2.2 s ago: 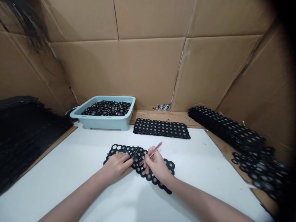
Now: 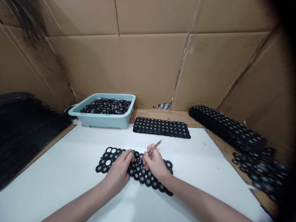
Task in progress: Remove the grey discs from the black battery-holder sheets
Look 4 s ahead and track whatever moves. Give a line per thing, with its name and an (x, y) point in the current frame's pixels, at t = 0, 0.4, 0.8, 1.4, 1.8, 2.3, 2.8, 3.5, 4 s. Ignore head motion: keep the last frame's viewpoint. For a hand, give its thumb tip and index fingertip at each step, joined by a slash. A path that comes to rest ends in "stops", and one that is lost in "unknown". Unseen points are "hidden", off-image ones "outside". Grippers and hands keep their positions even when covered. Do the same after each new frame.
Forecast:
black perforated battery-holder sheet: (136, 166) (136, 166) (137, 165) (135, 167) (134, 167) (134, 168) (132, 171) stops
pink metal tweezers: (152, 149) (153, 149) (152, 146) (149, 151) (149, 150) (151, 155) (150, 161) (151, 168) (148, 171)
left hand: (122, 172)/(134, 165) (126, 167)/(136, 160) (128, 161)/(134, 161) (122, 168)/(137, 160) (128, 174)/(130, 169) (132, 163)/(137, 152) (131, 159)/(133, 158) (131, 158)/(131, 160) (131, 160)/(131, 162)
right hand: (145, 152)/(148, 152) (146, 151)/(150, 150) (145, 150)/(148, 147) (143, 153)/(145, 154) (143, 153)/(145, 153) (146, 151)/(147, 156) (144, 154)/(149, 163) (142, 162)/(149, 168) (141, 163)/(146, 169)

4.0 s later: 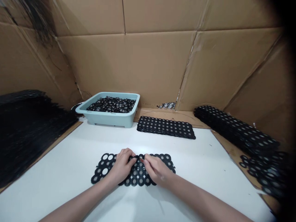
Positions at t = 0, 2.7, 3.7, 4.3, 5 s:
pink metal tweezers: (153, 169) (157, 165) (155, 158) (151, 166) (155, 158)
left hand: (135, 158)/(136, 160) (143, 168)/(148, 159) (130, 158)/(135, 153) (135, 155)/(136, 156) (135, 162)/(134, 158)
right hand: (145, 161)/(150, 167) (146, 159)/(147, 163) (149, 152)/(143, 155) (144, 158)/(144, 163) (149, 154)/(153, 165)

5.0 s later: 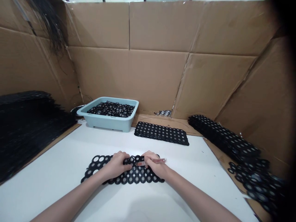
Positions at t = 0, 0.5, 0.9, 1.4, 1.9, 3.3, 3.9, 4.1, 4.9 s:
black perforated battery-holder sheet: (129, 170) (131, 163) (130, 165) (126, 167) (124, 163) (120, 169) (118, 171) (118, 170) (121, 174)
pink metal tweezers: (151, 162) (147, 161) (151, 163) (147, 172) (144, 169) (145, 163) (148, 157) (148, 157) (143, 164)
left hand: (132, 165)/(131, 161) (131, 164)/(131, 157) (127, 166)/(128, 160) (129, 167)/(126, 164) (128, 160)/(128, 159) (125, 165)/(123, 164) (120, 170)/(123, 165) (124, 159)/(127, 154) (127, 158)/(126, 159)
right hand: (145, 158)/(149, 168) (143, 156)/(142, 163) (145, 160)/(147, 171) (138, 169)/(139, 175) (137, 161)/(138, 163) (137, 163)/(139, 174) (142, 153)/(141, 163) (142, 152)/(142, 162) (137, 157)/(142, 166)

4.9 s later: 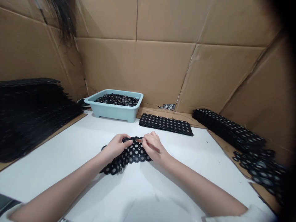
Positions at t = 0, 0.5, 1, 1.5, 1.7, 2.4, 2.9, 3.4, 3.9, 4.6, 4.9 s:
pink metal tweezers: (149, 146) (147, 149) (151, 147) (152, 141) (152, 144) (148, 151) (159, 139) (153, 143) (154, 144) (155, 150) (151, 153)
left hand: (133, 140)/(132, 142) (132, 140)/(132, 141) (134, 139)/(133, 141) (133, 139)/(132, 140) (132, 138)/(131, 140) (133, 146)/(130, 150) (132, 139)/(132, 141) (135, 139)/(137, 137) (134, 147)/(136, 139) (135, 147)/(133, 140) (135, 147)/(134, 140)
right hand: (143, 139)/(148, 147) (140, 143)/(142, 148) (142, 141)/(146, 150) (145, 137)/(148, 145) (145, 140)/(148, 148) (140, 145)/(141, 153) (152, 134)/(146, 134) (145, 140)/(145, 147) (145, 140)/(149, 147) (144, 145)/(147, 149) (142, 146)/(143, 148)

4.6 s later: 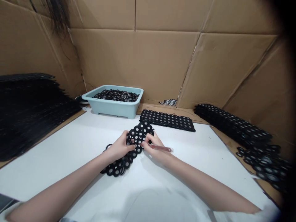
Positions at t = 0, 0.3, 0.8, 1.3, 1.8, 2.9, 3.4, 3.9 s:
pink metal tweezers: (156, 147) (152, 151) (159, 145) (158, 142) (158, 142) (157, 139) (160, 140) (159, 140)
left hand: (136, 145)/(134, 138) (135, 144)/(134, 137) (131, 144)/(134, 141) (136, 150)/(138, 136) (136, 149)/(136, 136) (140, 148)/(140, 138) (135, 147)/(137, 140) (137, 147)/(137, 134)

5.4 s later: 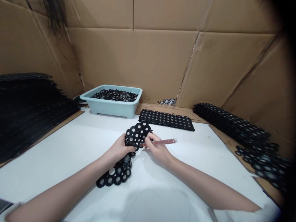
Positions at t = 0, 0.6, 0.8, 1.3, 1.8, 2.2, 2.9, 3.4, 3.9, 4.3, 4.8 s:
pink metal tweezers: (159, 142) (159, 144) (159, 144) (159, 144) (160, 142) (159, 143) (159, 145) (159, 145) (155, 155) (151, 160) (158, 146)
left hand: (135, 148)/(136, 137) (136, 149)/(137, 139) (135, 148)/(137, 139) (136, 150)/(139, 140) (136, 150)/(138, 140) (136, 149)/(138, 140) (136, 149)/(139, 139) (137, 147)/(138, 148) (138, 150)/(138, 149) (140, 152)/(141, 153) (140, 150)/(141, 148)
right hand: (147, 138)/(148, 145) (146, 140)/(149, 147) (148, 138)/(149, 145) (147, 139)/(148, 146) (148, 137)/(148, 144) (147, 138)/(147, 146) (146, 139)/(148, 146) (147, 139)/(150, 148) (143, 146)/(144, 148) (140, 145)/(141, 147) (144, 141)/(148, 147)

